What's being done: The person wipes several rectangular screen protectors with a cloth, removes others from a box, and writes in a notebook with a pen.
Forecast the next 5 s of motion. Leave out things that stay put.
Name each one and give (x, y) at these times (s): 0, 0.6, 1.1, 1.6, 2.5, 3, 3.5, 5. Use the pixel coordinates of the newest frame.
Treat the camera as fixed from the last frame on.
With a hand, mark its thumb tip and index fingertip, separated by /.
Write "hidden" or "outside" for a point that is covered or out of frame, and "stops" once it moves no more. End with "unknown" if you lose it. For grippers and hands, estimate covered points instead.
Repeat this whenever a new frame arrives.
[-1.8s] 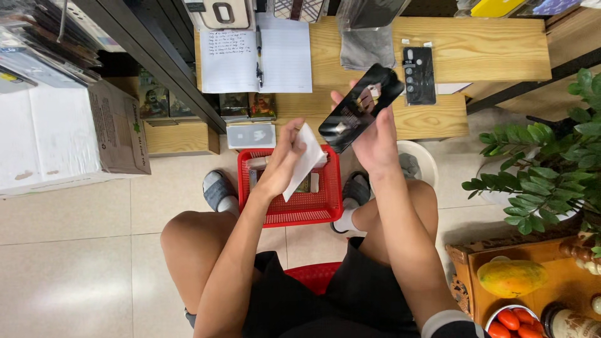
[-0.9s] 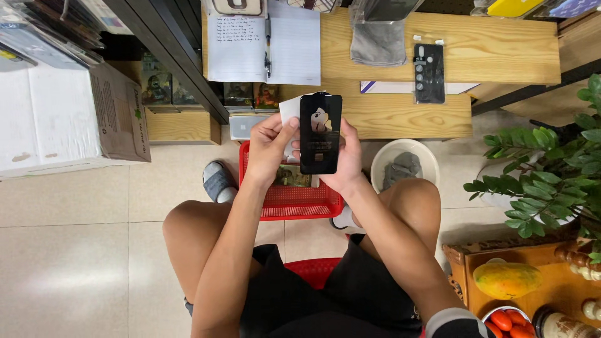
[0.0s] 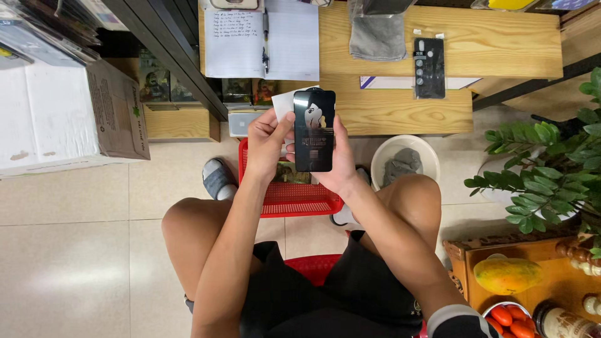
black glass screen protector: (314, 130) (314, 131) (316, 130) (309, 113) (298, 118) (298, 118) (298, 118) (320, 112)
white translucent sleeve: (285, 113) (284, 112) (288, 104) (288, 107) (297, 133) stops
left hand: (296, 115)/(298, 110) (294, 115)/(296, 113) (288, 107)/(295, 107) (299, 115)/(306, 104) (284, 108)/(289, 97) (284, 108)/(289, 97) (283, 107)/(289, 97) (306, 121)/(300, 112)
right hand: (338, 113)/(293, 126) (339, 113)/(294, 129) (337, 121)/(299, 127) (302, 132)/(318, 102) (323, 123)/(318, 104) (319, 124)/(316, 104) (321, 125)/(318, 107) (309, 129)/(333, 94)

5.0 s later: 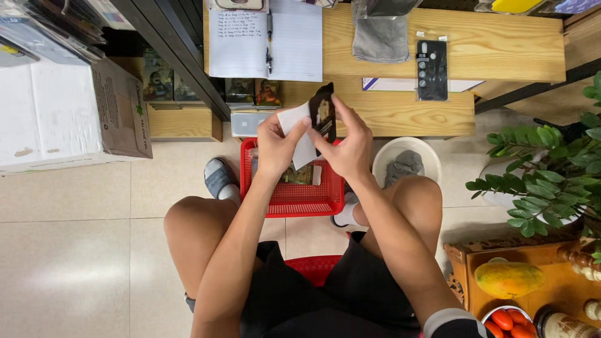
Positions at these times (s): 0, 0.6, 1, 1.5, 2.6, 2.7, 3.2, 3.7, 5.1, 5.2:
black glass screen protector: (323, 113) (383, 99) (375, 104) (362, 109) hidden hidden hidden hidden hidden hidden
white translucent sleeve: (300, 135) (320, 142) (323, 151) (326, 164) (308, 143) (304, 134) (285, 164) (300, 185) (292, 187) (292, 187)
white translucent sleeve: (247, 124) (247, 124) (247, 124) (247, 124) (247, 124) (247, 124) (247, 124) (247, 124) (138, 108) (141, 111)
left hand: (309, 121)/(303, 112) (323, 143)/(319, 138) (328, 151)/(326, 146) (338, 160)/(335, 162) (314, 123)/(317, 124) (305, 121)/(307, 118) (257, 102)/(254, 95) (261, 111)/(267, 104) (347, 189)/(349, 174) (346, 189)/(346, 173)
right hand: (312, 129)/(336, 95) (413, 99)/(383, 77) (402, 103)/(370, 82) (388, 105)/(355, 86) (320, 131)/(321, 112) (312, 138)/(316, 120) (286, 170)/(293, 172) (293, 192)/(304, 183) (274, 129)/(278, 135) (275, 128)/(281, 133)

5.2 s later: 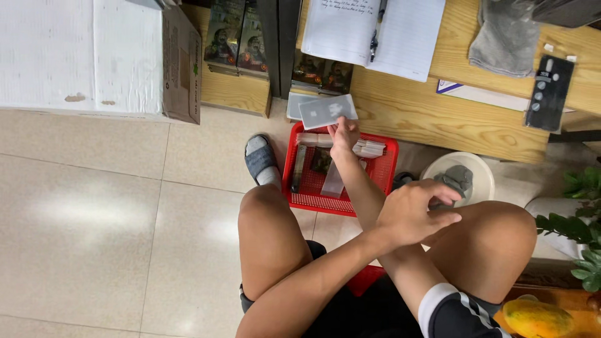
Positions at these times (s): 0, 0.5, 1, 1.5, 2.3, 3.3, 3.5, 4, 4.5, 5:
white translucent sleeve: (328, 111) (326, 119) (325, 106) (325, 105) (461, 158) (466, 157) (463, 159) (472, 163) (472, 172) (501, 200)
left hand: (455, 219)/(456, 199) (450, 213)/(455, 193) (455, 205)/(459, 189) (455, 201)/(457, 184) (433, 180)/(428, 105) (439, 157)/(414, 137) (430, 151)/(405, 147) (429, 149)/(409, 143) (433, 161)/(411, 153) (460, 180)/(445, 183)
right hand: (339, 117)/(344, 123) (336, 122)/(348, 121) (337, 114)/(337, 121) (346, 108)/(347, 113) (444, 147)/(453, 157) (451, 142)/(450, 133) (456, 143)/(452, 136) (470, 148)/(465, 148) (453, 155)/(451, 152) (550, 147)/(525, 121)

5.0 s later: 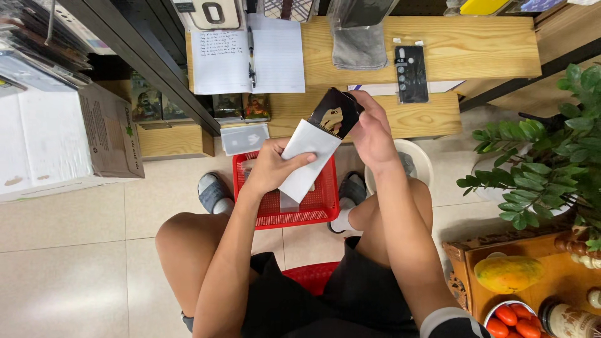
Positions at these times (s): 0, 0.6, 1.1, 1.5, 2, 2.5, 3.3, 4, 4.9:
black glass screen protector: (333, 115) (379, 93) (312, 128) (292, 137) (291, 137) (291, 137) (291, 110) (279, 123) (279, 122)
white translucent sleeve: (307, 160) (305, 161) (277, 128) (265, 114) (262, 113) (262, 112) (272, 116) (258, 118) (254, 118)
left hand: (320, 158)/(309, 163) (318, 154)/(315, 159) (278, 116)/(291, 133) (272, 116)/(280, 132) (269, 118)/(275, 134) (268, 120)/(276, 138) (261, 119)/(279, 119) (266, 116)/(276, 121) (265, 115)/(274, 122)
right hand: (361, 113)/(345, 99) (410, 94)/(389, 71) (333, 110)/(302, 112) (310, 119)/(276, 132) (311, 118)/(273, 146) (313, 118)/(274, 145) (306, 131)/(302, 112) (300, 136)/(298, 120) (299, 137)/(299, 123)

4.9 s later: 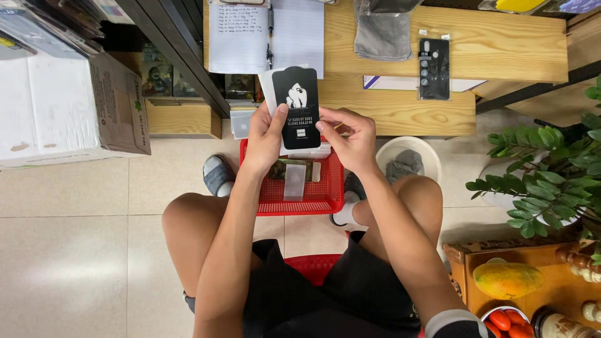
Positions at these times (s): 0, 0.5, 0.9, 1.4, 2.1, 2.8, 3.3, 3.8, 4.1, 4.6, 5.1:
black glass screen protector: (297, 107) (311, 102) (347, 92) (381, 86) (334, 107) (327, 126) hidden hidden hidden hidden hidden
white translucent sleeve: (272, 101) (287, 121) (291, 124) (318, 140) (316, 163) (319, 162) (306, 135) (295, 172) (296, 189) (294, 187) (292, 184)
left hand: (283, 99)/(292, 107) (305, 111)/(299, 110) (286, 103)/(290, 122) (321, 133)/(315, 148) (332, 151)/(324, 162) (331, 145)/(330, 151) (308, 118)/(313, 113) (280, 118)/(293, 112) (278, 123)/(295, 128) (280, 122)/(289, 122) (300, 123)/(306, 120)
right hand: (316, 124)/(317, 111) (306, 127)/(328, 93) (344, 107)/(346, 85) (412, 91)/(381, 64) (372, 106)/(354, 80) (380, 104)/(326, 116) (314, 130)/(316, 105) (295, 147)/(296, 138) (296, 178)/(297, 171) (288, 161)/(292, 159) (271, 137)/(278, 140)

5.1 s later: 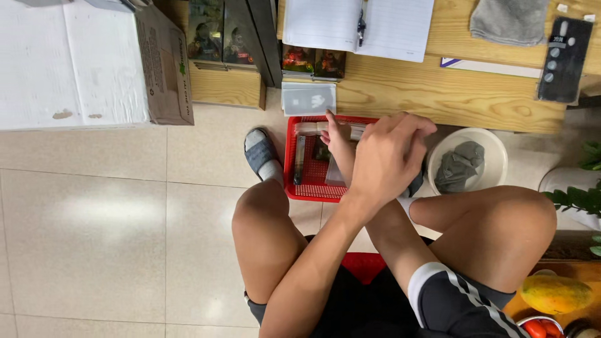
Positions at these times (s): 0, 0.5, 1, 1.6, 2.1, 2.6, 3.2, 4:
black glass screen protector: hidden hidden hidden hidden hidden (463, 111) (476, 115) (559, 114)
white translucent sleeve: (309, 99) (314, 105) (342, 119) (408, 119) (422, 130) (444, 135) (448, 143) (456, 180)
left hand: (417, 135)/(429, 134) (416, 133)/(421, 122) (411, 131)/(411, 107) (430, 131)/(392, 88) (435, 131)/(402, 88) (428, 166)/(419, 107) (441, 165)/(420, 115) (461, 162)/(448, 160)
right hand: (329, 118)/(334, 122) (327, 111)/(331, 115) (374, 116)/(367, 106) (436, 168)/(431, 147) (395, 167)/(419, 175) (493, 108)/(474, 106) (506, 102)/(497, 107) (594, 134)/(567, 82)

